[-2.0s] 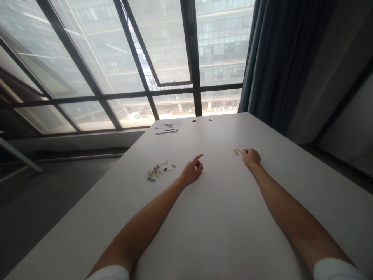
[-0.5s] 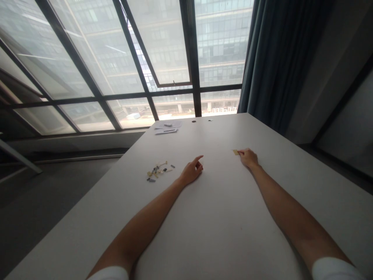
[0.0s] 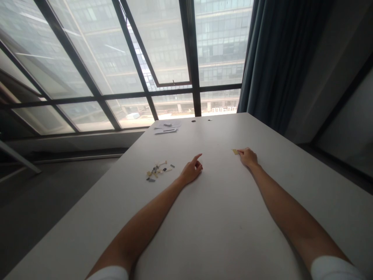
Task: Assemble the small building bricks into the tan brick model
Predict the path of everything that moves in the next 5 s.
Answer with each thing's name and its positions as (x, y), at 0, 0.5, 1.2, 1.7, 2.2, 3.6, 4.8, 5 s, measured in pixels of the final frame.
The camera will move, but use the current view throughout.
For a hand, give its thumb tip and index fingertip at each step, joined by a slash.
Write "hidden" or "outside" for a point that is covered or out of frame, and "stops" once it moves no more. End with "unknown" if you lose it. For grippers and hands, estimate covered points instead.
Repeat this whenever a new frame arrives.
left hand: (200, 167)/(202, 154) (201, 167)/(203, 155) (201, 167)/(203, 156) (201, 166)/(203, 155) (201, 166)/(204, 156) (201, 167)/(205, 166) stops
right hand: (239, 152)/(238, 151) (239, 152)/(237, 150) (235, 153)/(233, 152) (235, 153)/(232, 153) (235, 153)/(232, 152) (212, 162)/(208, 157) (246, 154)/(241, 154) (244, 154)/(240, 154)

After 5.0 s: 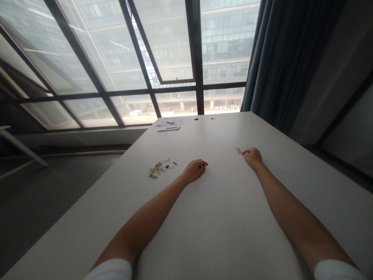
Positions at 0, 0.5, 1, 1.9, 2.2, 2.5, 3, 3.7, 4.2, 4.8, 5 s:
left hand: (205, 166)/(208, 166) (205, 166)/(208, 166) (204, 166)/(208, 166) (204, 166)/(208, 166) (204, 166)/(208, 166) (205, 167)/(209, 167) (205, 169)/(210, 168) (206, 170)/(211, 168) (182, 163)/(183, 162) (156, 174)/(154, 169) (160, 174)/(156, 169)
right hand: (247, 153)/(242, 153) (246, 154)/(242, 153) (249, 151)/(243, 151) (245, 151)/(241, 150) (248, 146)/(243, 143) (217, 157)/(212, 155) (212, 167)/(207, 166) stops

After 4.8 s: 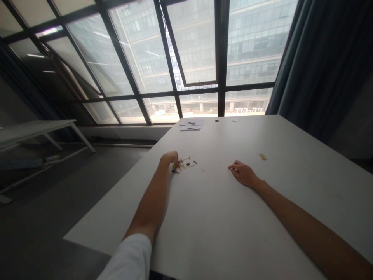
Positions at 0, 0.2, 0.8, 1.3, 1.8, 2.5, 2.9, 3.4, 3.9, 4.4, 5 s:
long tan brick strip: hidden hidden (192, 163) (196, 162) (214, 165) (226, 170) (227, 165) stops
left hand: (178, 169)/(176, 164) (180, 169)/(177, 164) (193, 162)/(192, 158) (194, 166)/(195, 165) (213, 166)/(214, 165) (225, 172)/(226, 171) (224, 167)/(225, 164) stops

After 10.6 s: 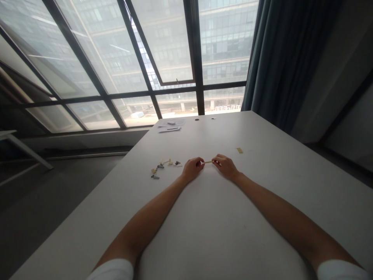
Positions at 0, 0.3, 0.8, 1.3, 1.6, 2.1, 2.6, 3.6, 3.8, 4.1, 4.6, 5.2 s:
long tan brick strip: (208, 162) (208, 162) (208, 162) (208, 161) (223, 142) (246, 144) (244, 150) stops
right hand: (213, 161)/(212, 163) (213, 162)/(212, 164) (213, 162)/(212, 164) (213, 162)/(212, 163) (227, 144)/(226, 145) (248, 147)/(248, 147) (247, 151)/(247, 152) stops

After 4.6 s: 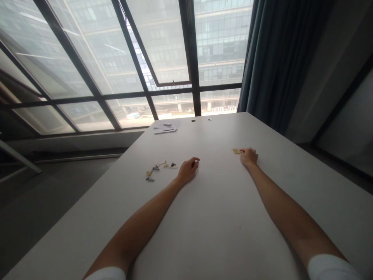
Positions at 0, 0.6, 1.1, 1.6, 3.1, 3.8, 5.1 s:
left hand: (197, 162)/(200, 161) (197, 163)/(200, 162) (197, 163)/(199, 162) (197, 162)/(200, 161) (200, 167)/(203, 166) (200, 169)/(204, 168) (189, 160)/(189, 158)
right hand: (243, 152)/(240, 151) (241, 152)/(241, 152) (241, 152)/(240, 152) (241, 151)/(239, 151) (211, 161)/(206, 158) (209, 167)/(207, 167) (209, 167)/(207, 166)

